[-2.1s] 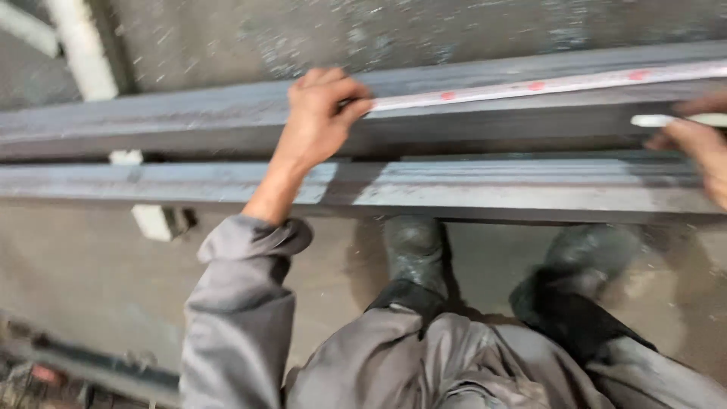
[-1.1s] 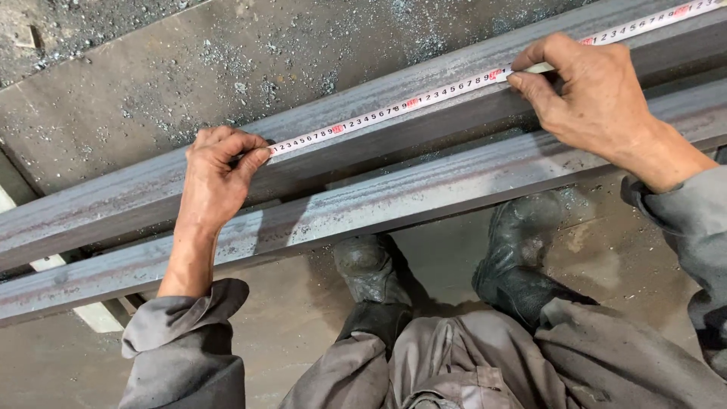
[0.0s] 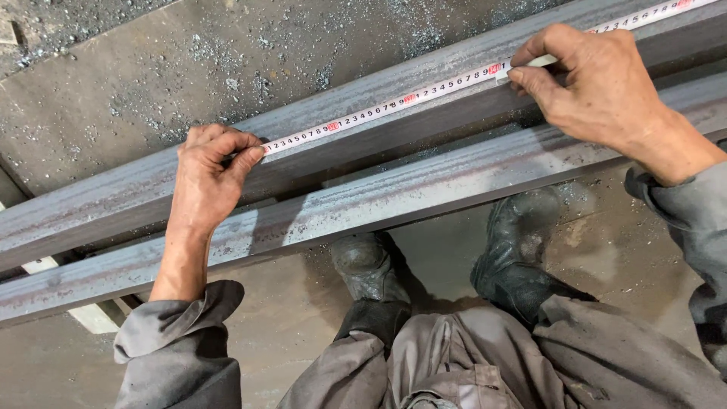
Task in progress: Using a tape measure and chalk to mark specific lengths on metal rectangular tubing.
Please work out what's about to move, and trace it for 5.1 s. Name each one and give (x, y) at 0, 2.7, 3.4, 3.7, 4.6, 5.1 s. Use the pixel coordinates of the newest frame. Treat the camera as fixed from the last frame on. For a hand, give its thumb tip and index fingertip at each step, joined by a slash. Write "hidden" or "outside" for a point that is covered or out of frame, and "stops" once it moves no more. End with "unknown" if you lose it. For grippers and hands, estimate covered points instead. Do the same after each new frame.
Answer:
white measuring tape: (477, 76) outside (682, 22) outside outside outside
white chalk stick: (532, 65) hidden hidden hidden outside outside
left hand: (263, 153)/(258, 143) (531, 73)/(522, 65) (524, 79)/(516, 72) (532, 82)/(525, 75) (528, 76)/(524, 64) (529, 77)/(525, 64)

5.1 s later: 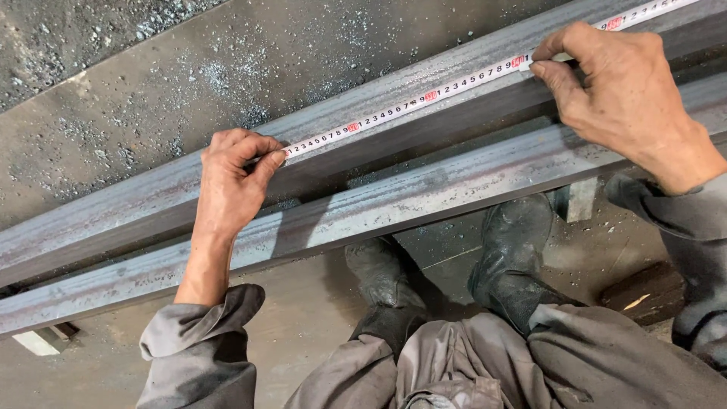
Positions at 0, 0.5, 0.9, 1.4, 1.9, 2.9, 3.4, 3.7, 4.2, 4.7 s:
white measuring tape: (483, 76) (481, 77) (477, 80) (476, 80) (520, 35) outside outside outside outside outside
white chalk stick: (559, 58) (561, 57) (557, 57) (589, 68) (514, 301) (675, 166) outside outside outside outside
left hand: (283, 157)/(278, 147) (283, 158)/(279, 148) (285, 158)/(280, 148) (285, 158)/(280, 150) (426, 76)/(422, 69) (526, 59)/(520, 51) (534, 63)/(527, 54) (542, 57)/(537, 49) (545, 61)/(542, 50) (547, 58)/(543, 45)
right hand: (536, 66)/(544, 55) (557, 61)/(555, 60) (540, 65)/(545, 54) (575, 83)/(582, 74) (527, 308)/(526, 289) (687, 177)/(676, 177) unknown

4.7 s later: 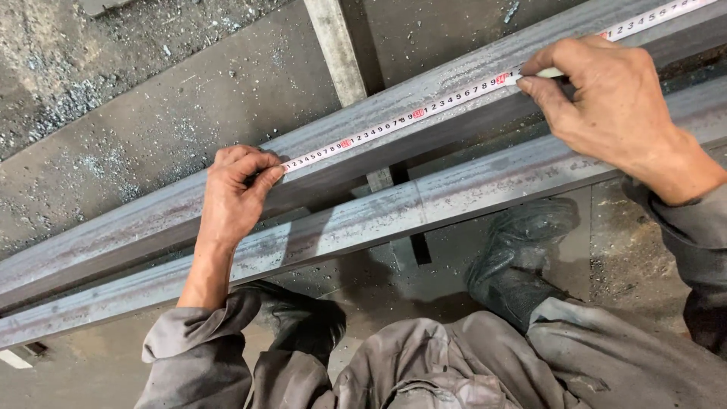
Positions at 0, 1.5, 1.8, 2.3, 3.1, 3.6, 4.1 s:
white measuring tape: (488, 84) (486, 83) (486, 83) (485, 87) (576, 48) (602, 42) (608, 42)
white chalk stick: (549, 73) (541, 76) (548, 70) (540, 76) (700, 35) (678, 43) (672, 49)
left hand: (281, 172)/(277, 163) (281, 173)/(277, 163) (281, 173)/(276, 163) (281, 174)/(277, 164) (476, 92)/(470, 87) (503, 85)/(498, 77) (509, 86)/(504, 79)
right hand: (524, 82)/(533, 68) (521, 86)/(529, 75) (526, 84)/(531, 71) (522, 84)/(528, 71) (704, 62)/(678, 60) (704, 65)/(669, 71) (697, 73)/(667, 83)

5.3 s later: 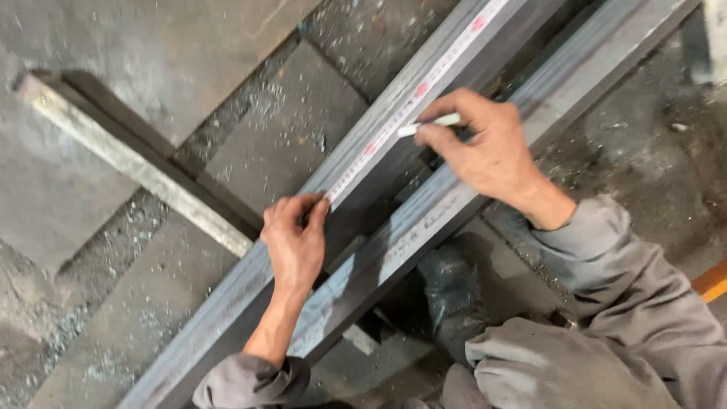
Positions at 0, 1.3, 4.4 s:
white measuring tape: (415, 98) (417, 110) (383, 130)
white chalk stick: (433, 124) (453, 387) (428, 95)
right hand: (424, 131)/(424, 121) (447, 393)/(445, 366) (420, 109)/(413, 98)

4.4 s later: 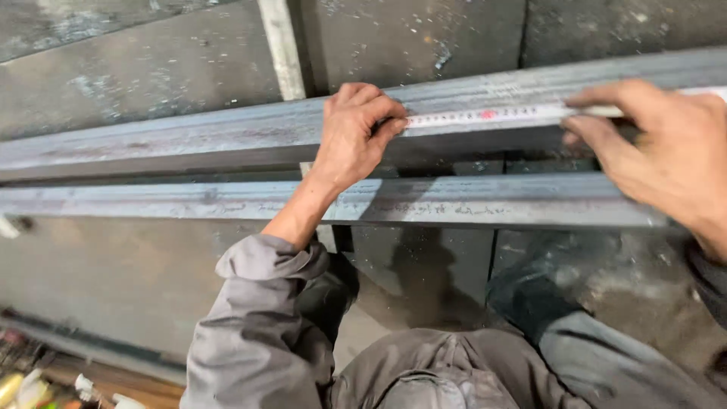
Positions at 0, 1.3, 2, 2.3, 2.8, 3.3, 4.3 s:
white measuring tape: (534, 111) (696, 93) (693, 91) (694, 92) (694, 92) (693, 94) outside
white chalk stick: (600, 111) outside outside outside outside outside outside
left hand: (405, 128)/(402, 120) (406, 125)/(405, 115) (406, 124)/(405, 115) (407, 124)/(405, 115) (407, 124)/(406, 116) (407, 125)/(405, 117) (703, 83)/(696, 77)
right hand: (579, 119)/(581, 99) outside outside outside outside outside outside

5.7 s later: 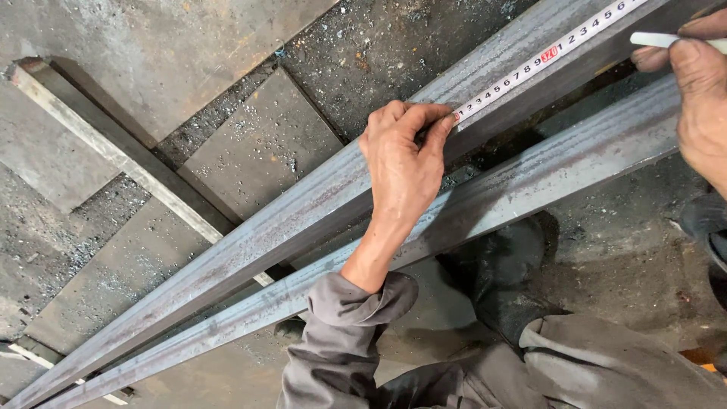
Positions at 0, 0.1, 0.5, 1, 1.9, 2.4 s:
white measuring tape: (550, 53) (552, 56) (574, 40) (620, 9) outside outside
white chalk stick: (679, 42) (680, 41) outside outside outside outside
right hand: (685, 65)/(653, 77) (684, 58)/(654, 72) outside/(726, 6) outside outside outside

